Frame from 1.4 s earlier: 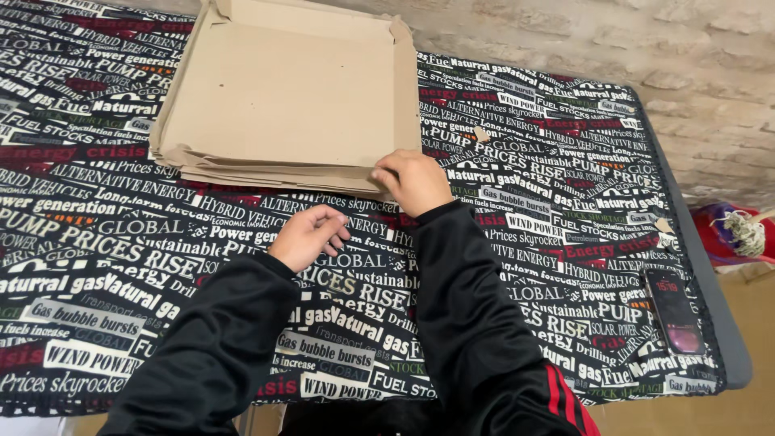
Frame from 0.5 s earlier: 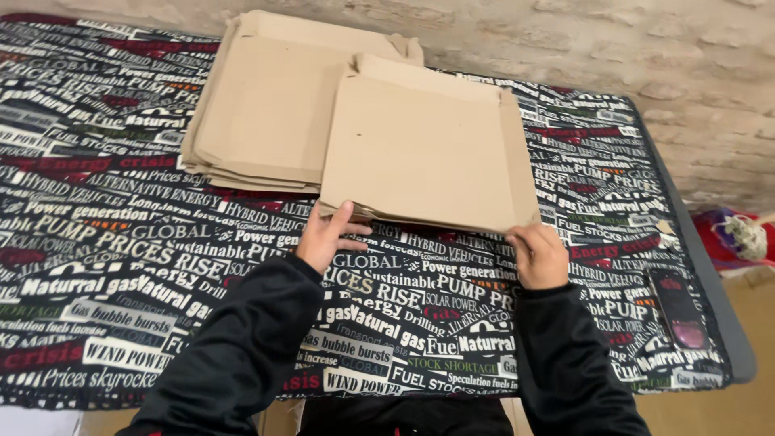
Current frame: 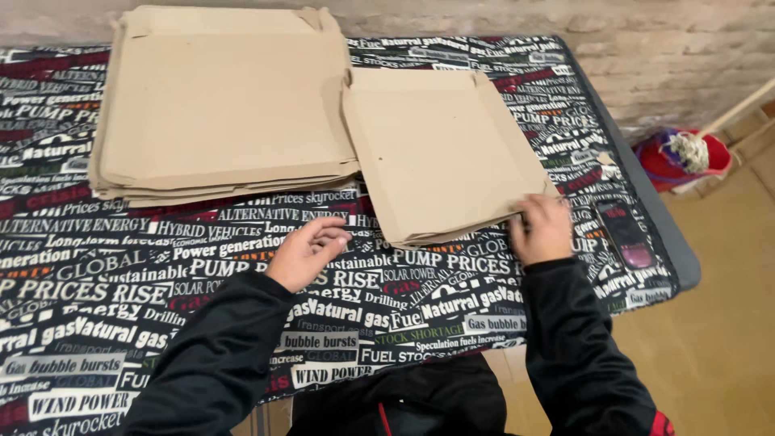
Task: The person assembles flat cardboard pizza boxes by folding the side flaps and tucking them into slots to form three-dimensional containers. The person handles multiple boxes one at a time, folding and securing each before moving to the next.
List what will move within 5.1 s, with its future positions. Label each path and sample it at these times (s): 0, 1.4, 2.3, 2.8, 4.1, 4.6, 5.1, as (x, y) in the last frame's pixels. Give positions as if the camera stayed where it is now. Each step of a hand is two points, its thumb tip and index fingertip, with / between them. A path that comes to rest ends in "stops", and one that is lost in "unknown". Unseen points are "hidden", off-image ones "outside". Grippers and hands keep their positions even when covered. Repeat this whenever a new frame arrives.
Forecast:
brown cardboard pizza box: (446, 155) (491, 142) (497, 143) (495, 142) (482, 117) (475, 128) (475, 129)
left hand: (341, 243)/(343, 222) (402, 200)/(404, 196) (411, 190)/(416, 185) (412, 199)/(411, 196) (421, 210)/(425, 195) (402, 188)/(403, 176) (393, 189)/(393, 188)
right hand: (514, 215)/(519, 204) (448, 205)/(447, 201) (434, 209)/(434, 198) (437, 210)/(435, 202) (434, 171)/(434, 149) (458, 197)/(456, 194) (443, 191)/(444, 189)

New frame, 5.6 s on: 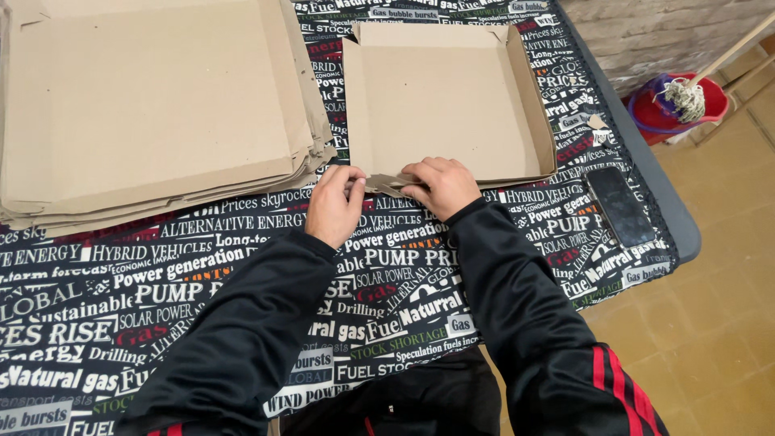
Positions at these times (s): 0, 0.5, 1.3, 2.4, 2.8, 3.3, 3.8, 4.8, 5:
brown cardboard pizza box: (446, 104) (453, 102) (456, 99) (455, 99) (456, 98) (453, 99) (435, 111) (451, 84) (451, 87)
left hand: (361, 181)/(362, 179) (379, 178)/(386, 174) (391, 190)/(395, 173) (384, 186)/(388, 183) (389, 188)/(393, 185) (380, 176)/(386, 167) (355, 174)/(365, 149) (359, 180)/(361, 177) (358, 177)/(359, 165)
right hand: (403, 189)/(405, 171) (409, 182)/(415, 171) (408, 182)/(414, 175) (413, 184)/(413, 181) (410, 181)/(411, 180) (411, 184)/(410, 174) (421, 204)/(421, 205) (480, 166)/(476, 147) (418, 165)/(416, 157)

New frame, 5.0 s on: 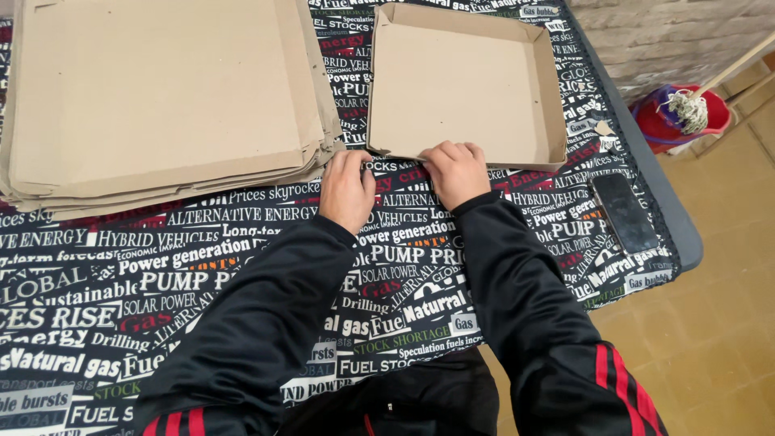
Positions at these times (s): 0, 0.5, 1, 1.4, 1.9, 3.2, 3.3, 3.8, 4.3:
left hand: (367, 173)/(368, 161) (377, 174)/(372, 170) (384, 170)/(378, 168) (399, 169)/(396, 166) (384, 158)/(381, 156) (352, 160)/(359, 141) (354, 163)/(365, 142) (381, 165)/(375, 159) (387, 164)/(382, 161)
right hand: (427, 163)/(424, 155) (427, 166)/(426, 160) (427, 164)/(423, 162) (430, 167)/(424, 165) (418, 172)/(416, 159) (508, 164)/(497, 155) (490, 165)/(479, 145) (432, 162)/(425, 156) (425, 167)/(422, 154)

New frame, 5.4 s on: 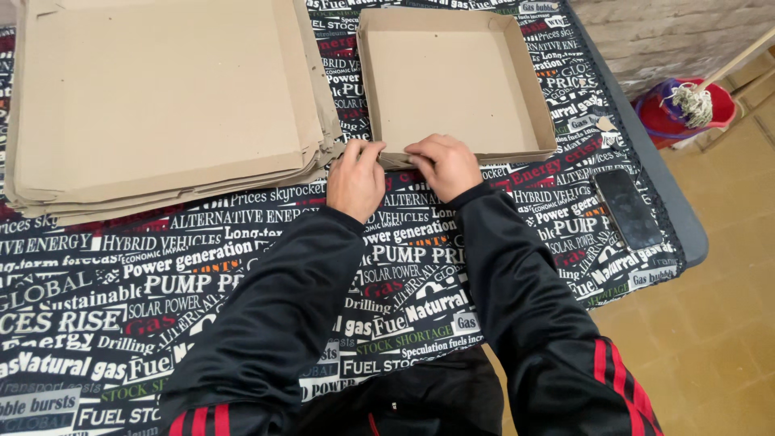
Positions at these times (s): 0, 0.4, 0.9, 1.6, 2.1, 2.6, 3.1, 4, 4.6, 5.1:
brown cardboard pizza box: (453, 85) (454, 86) (458, 87) (456, 84) (447, 69) (473, 68) (501, 67) (441, 69) (426, 72) (441, 121)
left hand: (374, 162)/(382, 148) (370, 161)/(383, 152) (373, 159)/(381, 155) (386, 167)/(380, 151) (390, 166)/(386, 153) (388, 164)/(388, 151) (389, 164)/(386, 151) (390, 167)/(378, 144) (387, 161)/(368, 133) (378, 156)/(361, 140)
right hand: (411, 157)/(407, 150) (391, 155)/(380, 143) (392, 148)/(387, 147) (390, 148)/(384, 149) (402, 122)/(394, 126) outside (626, 98)/(647, 70) (546, 115)/(550, 102) (528, 116)/(527, 116) (521, 143)/(526, 127)

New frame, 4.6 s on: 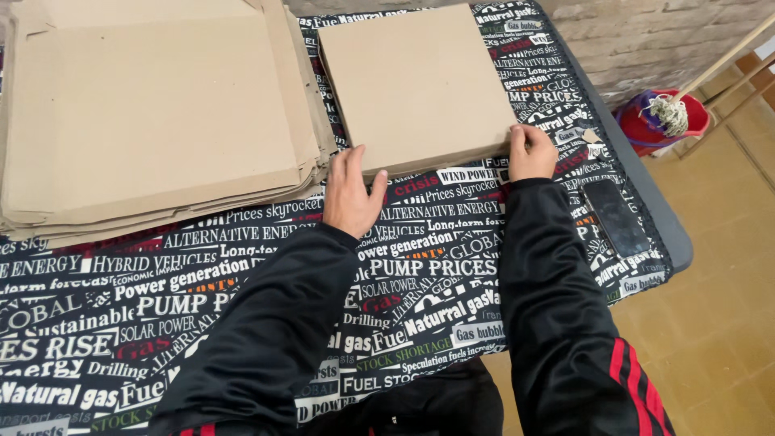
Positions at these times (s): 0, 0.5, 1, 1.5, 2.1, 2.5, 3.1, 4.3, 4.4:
brown cardboard pizza box: (418, 87) (435, 134) (443, 194) (442, 211) (445, 214) (442, 218) (446, 226) (520, 232) (537, 200)
left hand: (382, 174)/(363, 148) (373, 169)/(356, 154) (361, 170)/(345, 145) (362, 171)/(349, 151) (358, 167)/(354, 154) (356, 169)/(354, 156) (360, 182)/(354, 146) (371, 190)/(375, 176) (371, 190)/(375, 176)
right hand: (516, 128)/(515, 128) (511, 154)/(514, 138) (528, 170)/(524, 149) (513, 140)/(525, 110) (521, 132)/(530, 106) (506, 150)/(514, 126) (455, 323)/(468, 275) (618, 315)/(649, 303) (652, 293)/(676, 285)

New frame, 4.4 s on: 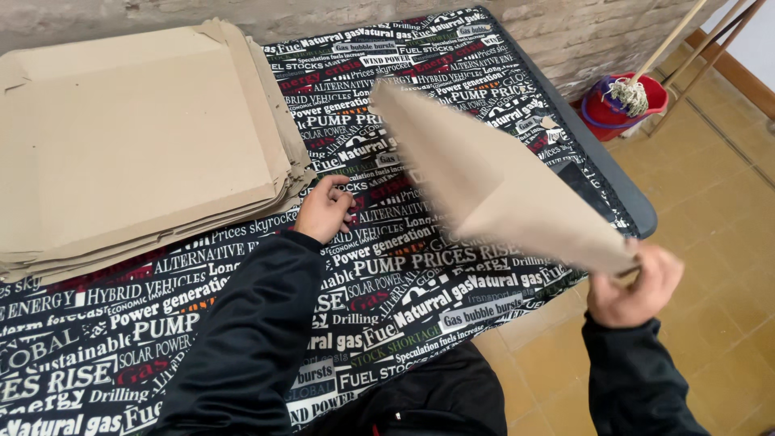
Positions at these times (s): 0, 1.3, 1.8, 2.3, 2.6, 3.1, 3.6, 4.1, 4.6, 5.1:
brown cardboard pizza box: (496, 184) (467, 43) stops
brown cardboard pizza box: (139, 143) (139, 143) (139, 143) (139, 143) (139, 143) (136, 137) (295, 103) (322, 93) (321, 100) (316, 94)
left hand: (346, 196)/(349, 182) (350, 196)/(353, 185) (352, 197)/(356, 188) (324, 198)/(323, 188) (248, 217)/(233, 194) (231, 196)/(222, 192) (358, 178)/(358, 173) (255, 182)/(252, 173) (254, 185)/(255, 183) (251, 185)/(253, 184)
right hand: (612, 255)/(630, 244) (442, 97)/(466, 101) (408, 127)/(417, 122) (357, 174)/(357, 173) (354, 182)/(353, 181) (351, 185)/(351, 182) (377, 174)/(371, 171) (408, 161)/(403, 152) (340, 181)/(323, 180) (322, 167)/(322, 166)

